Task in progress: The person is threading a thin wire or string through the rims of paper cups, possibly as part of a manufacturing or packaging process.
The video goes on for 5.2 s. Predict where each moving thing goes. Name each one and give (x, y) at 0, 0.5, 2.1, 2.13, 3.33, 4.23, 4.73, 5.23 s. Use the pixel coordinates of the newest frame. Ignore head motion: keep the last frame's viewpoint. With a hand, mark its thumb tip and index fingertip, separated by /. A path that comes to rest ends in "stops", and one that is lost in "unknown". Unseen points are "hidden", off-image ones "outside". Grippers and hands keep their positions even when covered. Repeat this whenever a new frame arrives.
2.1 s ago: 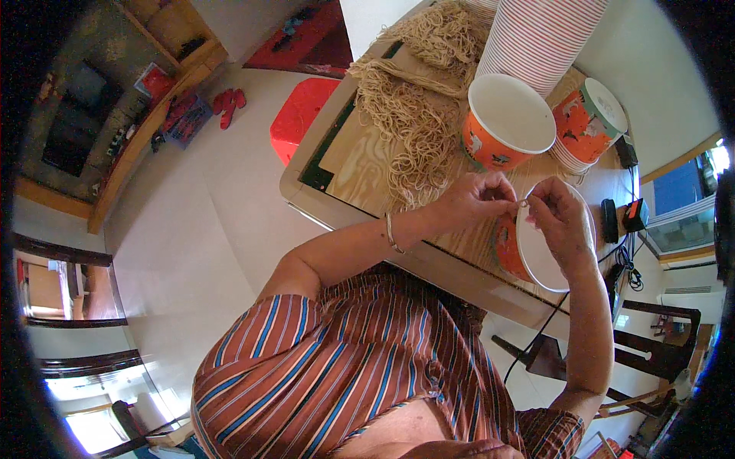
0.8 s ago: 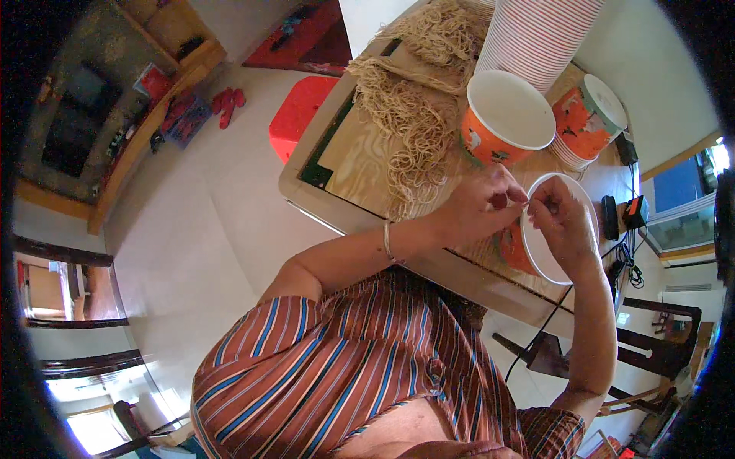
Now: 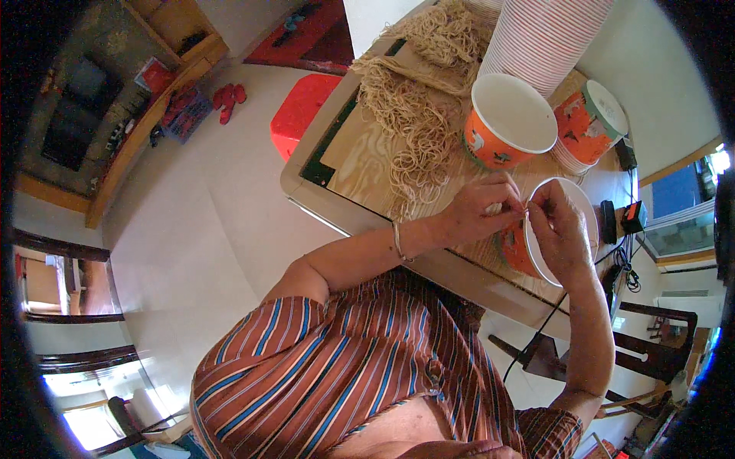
orange paper cup: (537, 241) (546, 238) (550, 244) (550, 244) (552, 243) (557, 242) (549, 254) (542, 256)
piece of tan string: (526, 210) (539, 213) (546, 208) (545, 208) (543, 213) (547, 205) (568, 204) (574, 232)
left hand: (516, 217)/(516, 209) (516, 218)/(517, 211) (519, 214)/(528, 196) (519, 214)/(526, 200) (523, 210)/(518, 215) (531, 213)/(539, 190) (529, 202)/(533, 194) (532, 202)/(524, 199)
right hand: (530, 205)/(538, 205) (561, 221)/(566, 219) (571, 208)/(576, 210) (571, 208)/(576, 210) (571, 216)/(576, 216) (573, 209)/(575, 209) (605, 216)/(604, 215) (570, 230)/(557, 229)

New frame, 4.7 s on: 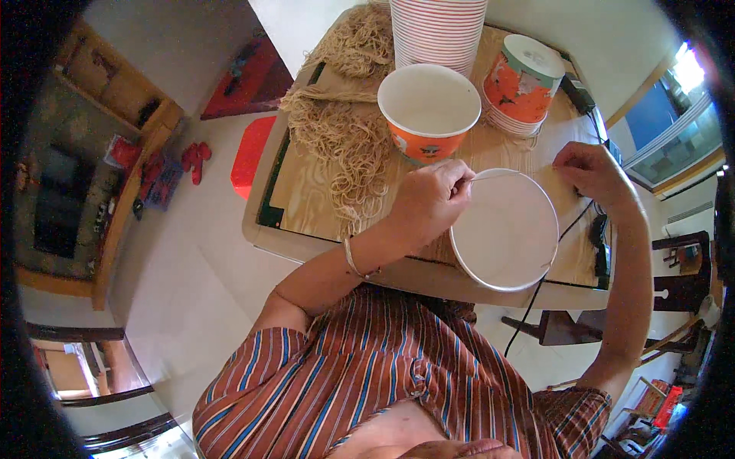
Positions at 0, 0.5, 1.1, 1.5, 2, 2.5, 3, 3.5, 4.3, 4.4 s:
orange paper cup: (502, 231) (501, 234) (504, 230) (502, 226) (502, 225) (501, 227) (532, 217) (596, 48) (550, 28) (550, 31)
piece of tan string: (509, 173) (524, 199) (541, 232) (551, 253) (558, 248) hidden hidden hidden hidden hidden
left hand: (464, 186)/(466, 176) (468, 185)/(459, 184) (466, 183)/(455, 184) (464, 184)/(453, 187) (462, 185)/(451, 186) (461, 187)/(451, 188) (494, 196)/(482, 187) (546, 77)/(551, 53) (510, 45)/(513, 36) (511, 47)/(514, 36)
right hand: (557, 170)/(557, 169) (527, 197)/(514, 200) (547, 245)/(568, 248) (561, 233)/(548, 239) (578, 243)/(586, 246) (550, 243)/(555, 258) (572, 232)/(575, 233) (633, 104)/(631, 104) (565, 64)/(568, 56) (564, 68)/(569, 58)

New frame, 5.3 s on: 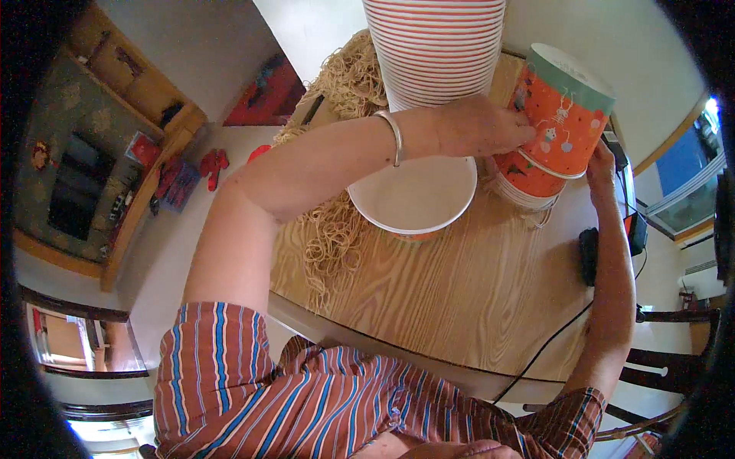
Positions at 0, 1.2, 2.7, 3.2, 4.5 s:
orange paper cup: (559, 112) (552, 132) (549, 133) (545, 134) (527, 138)
orange paper cup: (413, 196) (413, 196) (413, 196) (413, 196) (447, 303)
left hand: (512, 147)/(517, 137) (504, 156)/(515, 161) (497, 160)/(507, 166) (514, 152)/(521, 154) (312, 274)/(314, 266)
right hand: (582, 142)/(581, 128) (578, 153)/(570, 147) (575, 155)/(569, 151) (586, 172)/(580, 169) (513, 293)/(512, 271)

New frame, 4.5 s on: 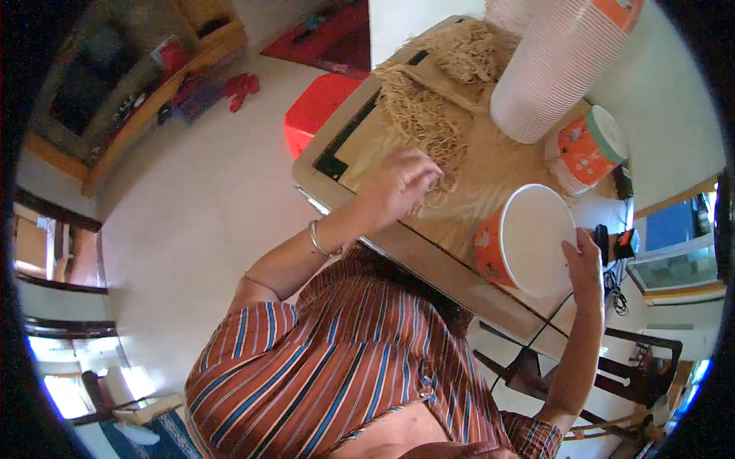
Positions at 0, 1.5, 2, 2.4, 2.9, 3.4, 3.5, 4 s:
piece of tan string: hidden hidden (530, 102) (531, 117) (590, 132) (579, 202) (576, 202) (563, 201)
left hand: (434, 184)/(438, 178) (445, 139)/(450, 133) (520, 108)/(521, 97) (504, 111)/(506, 107) (546, 111)/(547, 105) (564, 195)/(565, 188) (570, 205)/(569, 198) (556, 200)/(559, 192)
right hand: (564, 246)/(562, 233) (551, 209)/(549, 199) (518, 106)/(515, 89) (553, 128)/(551, 128) (626, 167)/(624, 164) (591, 220)/(591, 208) (574, 208)/(580, 183) (564, 209)/(570, 199)

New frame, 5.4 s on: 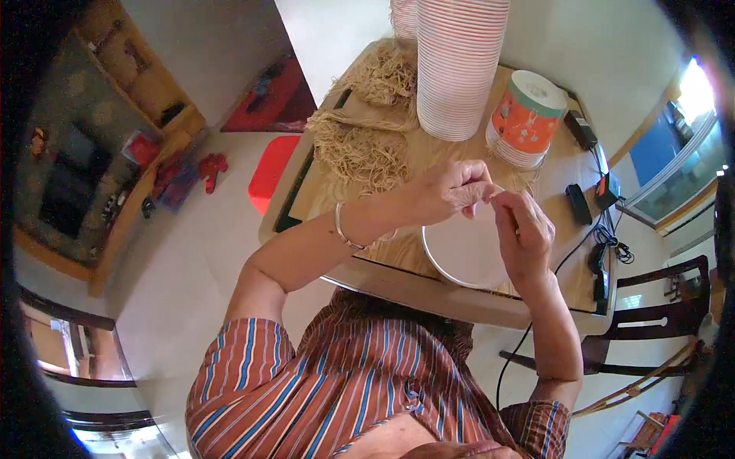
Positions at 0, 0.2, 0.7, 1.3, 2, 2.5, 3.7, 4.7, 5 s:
piece of tan string: (497, 193) (491, 197) (486, 203) (475, 216) (452, 241) (442, 237) (435, 238) (423, 220) (457, 218)
left hand: (494, 189)/(485, 199) (489, 194)/(482, 200) (475, 205)/(468, 201) (467, 219)/(462, 209) (426, 218)/(431, 210) (426, 244)/(430, 228) (427, 246)/(428, 232) (406, 216)/(411, 207) (448, 219)/(450, 211)
right hand: (500, 206)/(502, 205) (498, 205)/(499, 203) (492, 215)/(497, 202) (481, 217)/(481, 222) (461, 235)/(460, 242) (453, 236)/(453, 244) (444, 238)/(444, 243) (442, 230)/(444, 238) (444, 228)/(440, 235)

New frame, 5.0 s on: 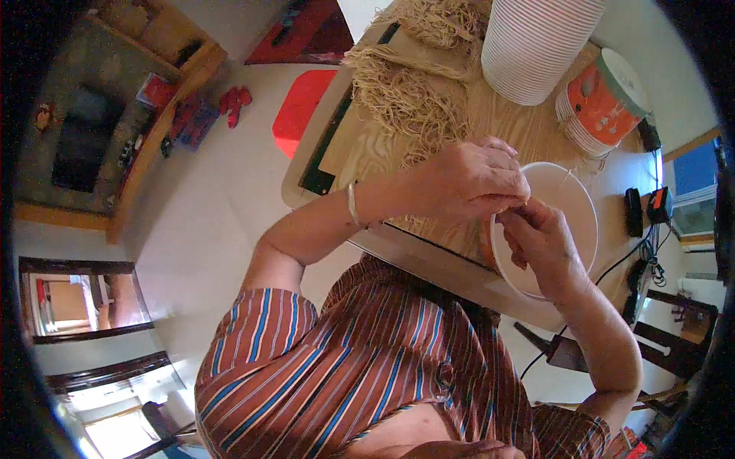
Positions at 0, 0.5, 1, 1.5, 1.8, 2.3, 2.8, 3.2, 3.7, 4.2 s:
orange paper cup: (544, 229) (544, 229) (544, 229) (522, 228) (520, 233) (520, 234) (522, 226) (524, 225) stops
piece of tan string: (523, 205) hidden hidden hidden hidden hidden (507, 196) (513, 194) (517, 196) (519, 192)
left hand: (513, 206)/(518, 198) (530, 193)/(531, 189) (534, 190)/(537, 185) (514, 186)/(523, 175) (494, 227)/(505, 218) (503, 218)/(504, 208) (497, 202)/(497, 194) (505, 203)/(503, 190) (508, 200)/(509, 188) (511, 197)/(511, 187)
right hand: (505, 212)/(498, 218) (516, 218)/(513, 190) (515, 199)/(511, 185) (519, 191)/(519, 203) (519, 187)/(511, 197) (520, 191)/(514, 198) (516, 197)/(519, 203) (520, 198)/(522, 200) (523, 200)/(528, 200) (524, 200)/(528, 198)

